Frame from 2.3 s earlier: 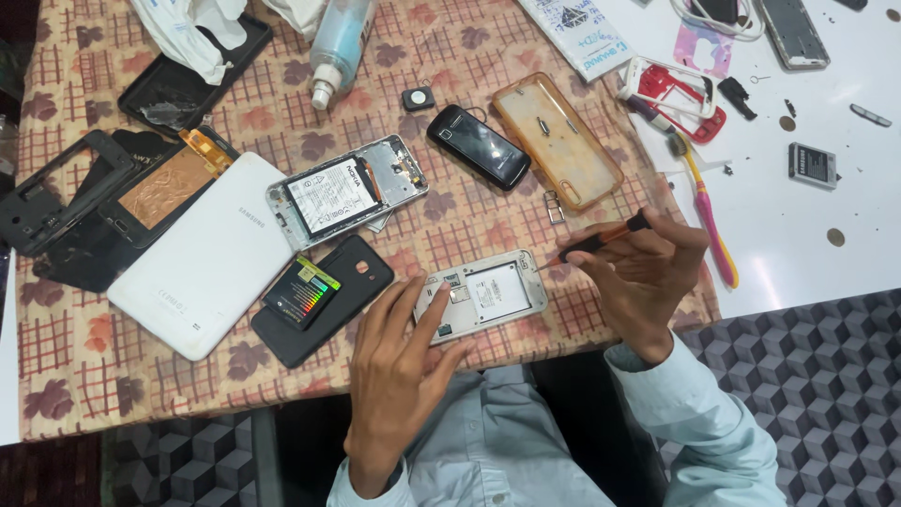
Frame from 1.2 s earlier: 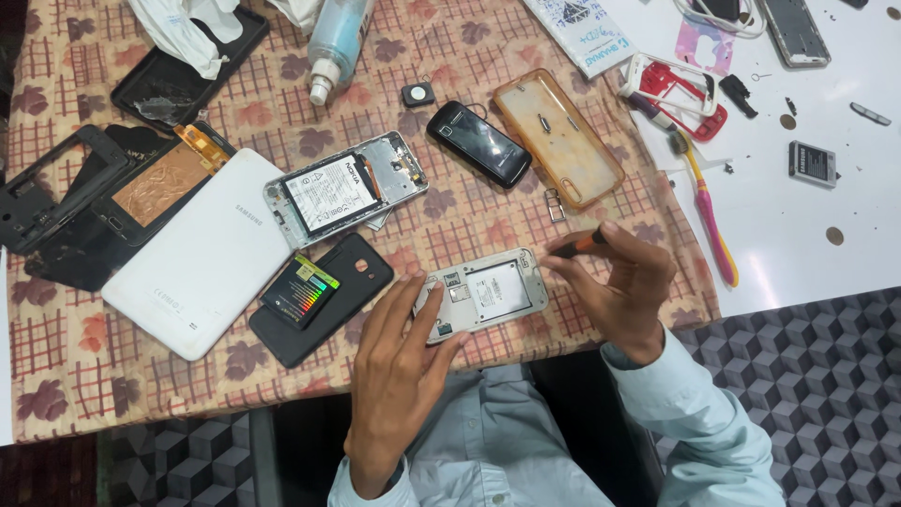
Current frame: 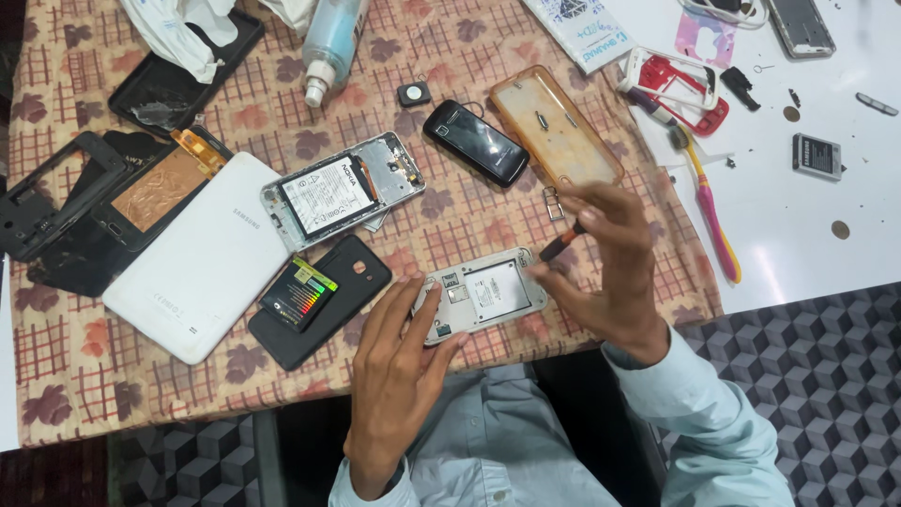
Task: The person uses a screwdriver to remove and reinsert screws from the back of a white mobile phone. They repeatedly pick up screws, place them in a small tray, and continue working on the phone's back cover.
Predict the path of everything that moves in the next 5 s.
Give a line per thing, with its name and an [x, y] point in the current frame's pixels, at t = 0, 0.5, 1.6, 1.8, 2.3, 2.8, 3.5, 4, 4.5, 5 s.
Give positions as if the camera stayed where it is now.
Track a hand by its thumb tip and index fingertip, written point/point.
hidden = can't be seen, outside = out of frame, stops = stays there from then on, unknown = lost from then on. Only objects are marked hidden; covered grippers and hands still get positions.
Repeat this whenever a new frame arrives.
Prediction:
black and orange precision screwdriver: [563, 241] [576, 244] [579, 247] [573, 247] [581, 250] [577, 249] [587, 251] [575, 249] stops
right hand: [542, 270]/[591, 227] [555, 263]/[603, 221] [542, 264]/[609, 222] [551, 276]/[606, 228] [545, 264]/[605, 227] [538, 268]/[607, 226] [561, 261]/[625, 228] [536, 269]/[598, 222] [545, 273]/[601, 228] [543, 265]/[597, 233]

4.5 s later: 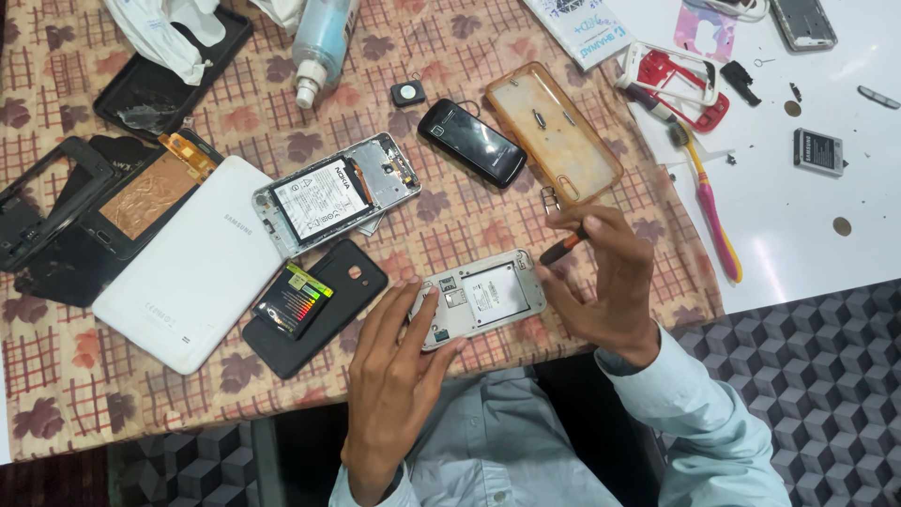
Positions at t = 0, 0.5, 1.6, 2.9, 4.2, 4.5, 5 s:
black and orange precision screwdriver: [565, 245] [566, 251] [628, 103] [531, 275] [504, 307] [510, 320] [517, 329]
left hand: [454, 345]/[432, 292] [452, 345]/[433, 293] [454, 347]/[430, 294] [453, 372]/[417, 330] [437, 373]/[423, 365] [437, 376]/[426, 369] [436, 378]/[428, 373]
right hand: [540, 275]/[595, 230] [537, 267]/[591, 235] [602, 111]/[678, 64] [512, 289]/[587, 217] [483, 323]/[552, 250] [487, 334]/[561, 277] [493, 344]/[573, 283]

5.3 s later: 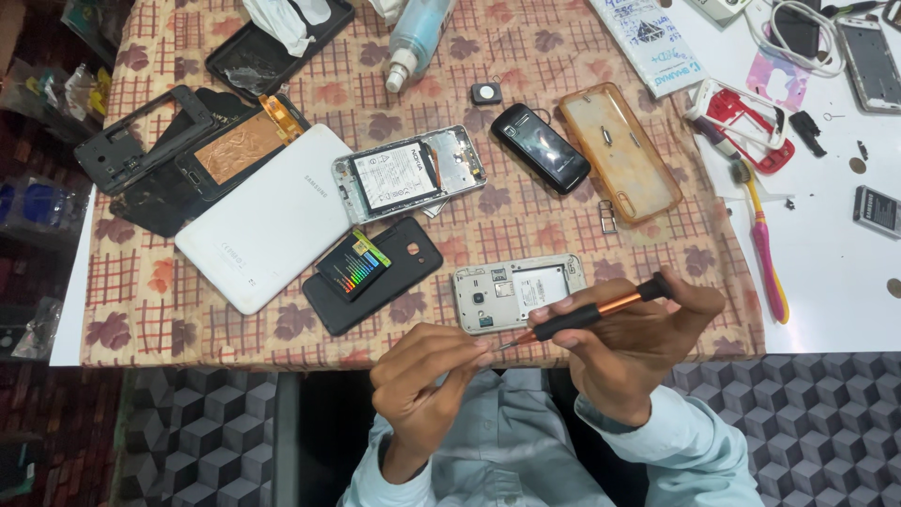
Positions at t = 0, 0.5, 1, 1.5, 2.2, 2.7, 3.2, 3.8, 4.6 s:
black and orange precision screwdriver: [583, 315] [588, 325] [582, 332] [578, 330] [573, 298] [579, 308] [570, 310] [541, 322] [541, 302]
left hand: [488, 352]/[479, 342] [490, 356]/[479, 351] [489, 351]/[478, 346] [492, 356]/[481, 348] [479, 347]/[467, 286] [483, 345]/[467, 285] [482, 343]/[467, 285] [484, 339]/[466, 280] [483, 337]/[465, 275]
right hand: [562, 322]/[661, 278] [561, 335]/[660, 289] [551, 338]/[655, 303] [547, 340]/[653, 298] [555, 309]/[627, 281] [566, 320]/[632, 290] [554, 325]/[611, 291] [527, 333]/[564, 311] [538, 327]/[568, 293]

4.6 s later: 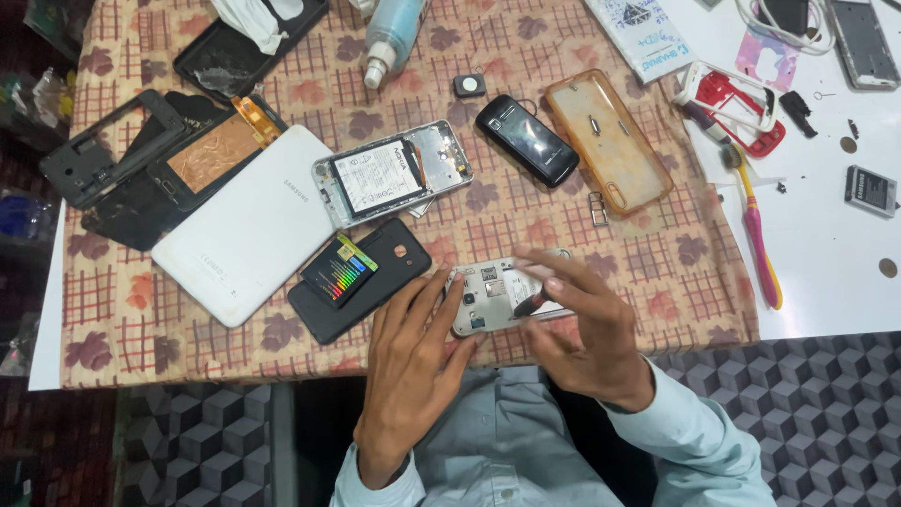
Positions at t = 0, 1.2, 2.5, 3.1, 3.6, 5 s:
black and orange precision screwdriver: [534, 303] [534, 317] [542, 314] [534, 299] [539, 309] [725, 142]
right hand: [531, 328]/[560, 294] [520, 334]/[551, 303] [519, 326]/[563, 307] [515, 336]/[561, 290] [521, 339]/[569, 303] [693, 144]/[782, 105]

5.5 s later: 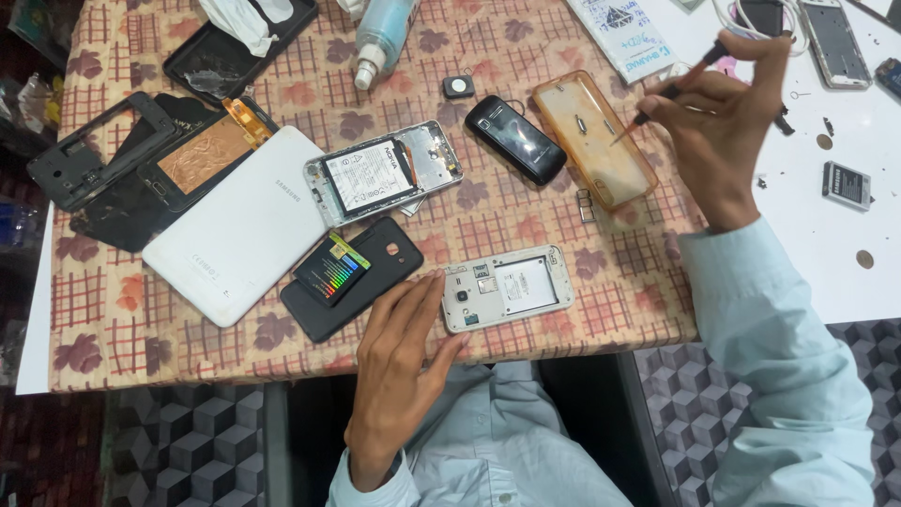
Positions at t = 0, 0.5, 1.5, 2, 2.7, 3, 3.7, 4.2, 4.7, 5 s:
black and orange precision screwdriver: [670, 92] [642, 89] [553, 277] [543, 282] [559, 316] [555, 319] [549, 328] [554, 323] [524, 310] [514, 315]
left hand: [461, 337]/[436, 275] [462, 338]/[439, 276] [496, 362]/[482, 321] [481, 348]/[473, 337] [474, 354]/[467, 352] [476, 355]/[471, 348] [471, 355]/[466, 348] [475, 355]/[473, 345] [464, 355]/[446, 285] [465, 351]/[451, 286]
right hand: [656, 99]/[722, 62] [628, 100]/[686, 57] [537, 285]/[609, 227] [530, 294]/[593, 232] [536, 322]/[621, 280] [535, 327]/[618, 293] [528, 345]/[605, 305] [533, 332]/[613, 301] [510, 325]/[569, 283] [505, 328]/[558, 297]

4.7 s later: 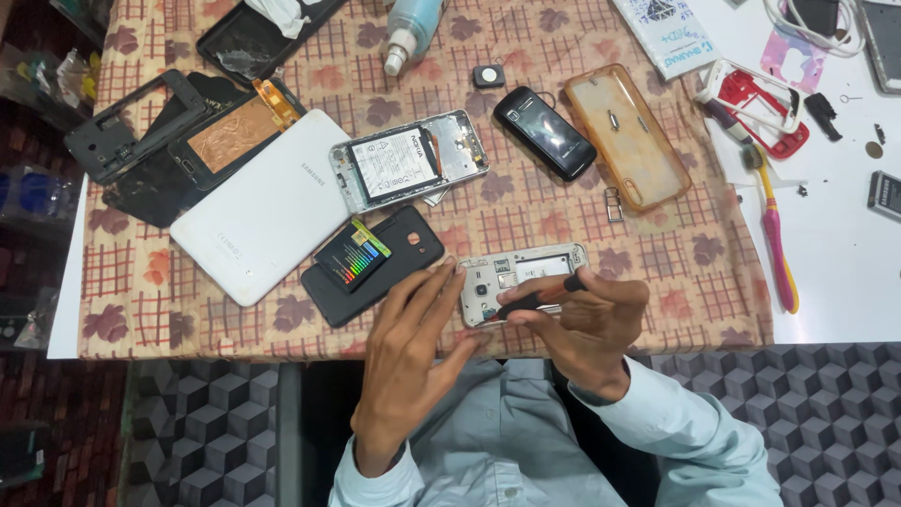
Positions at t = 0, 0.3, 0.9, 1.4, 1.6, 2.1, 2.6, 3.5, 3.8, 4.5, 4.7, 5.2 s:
black and orange precision screwdriver: [535, 299] [525, 304] [508, 321] [482, 324] [483, 312] [489, 306] [487, 314] [479, 314] [479, 316] [481, 314] [476, 315] [485, 314]
left hand: [474, 342]/[458, 271] [475, 338]/[463, 272] [480, 334]/[466, 269] [471, 338]/[455, 261] [478, 333]/[451, 255] [477, 334]/[443, 239] [478, 334]/[439, 239] [480, 329]/[426, 236] stops
right hand: [521, 314]/[582, 273] [515, 317]/[570, 286] [492, 332]/[534, 310] [462, 331]/[479, 311] [489, 326]/[498, 296] [470, 316]/[503, 280] [458, 324]/[504, 293] [475, 335]/[504, 303] [465, 342]/[492, 308] [462, 326]/[487, 294] [470, 340]/[495, 312] [476, 334]/[506, 300]

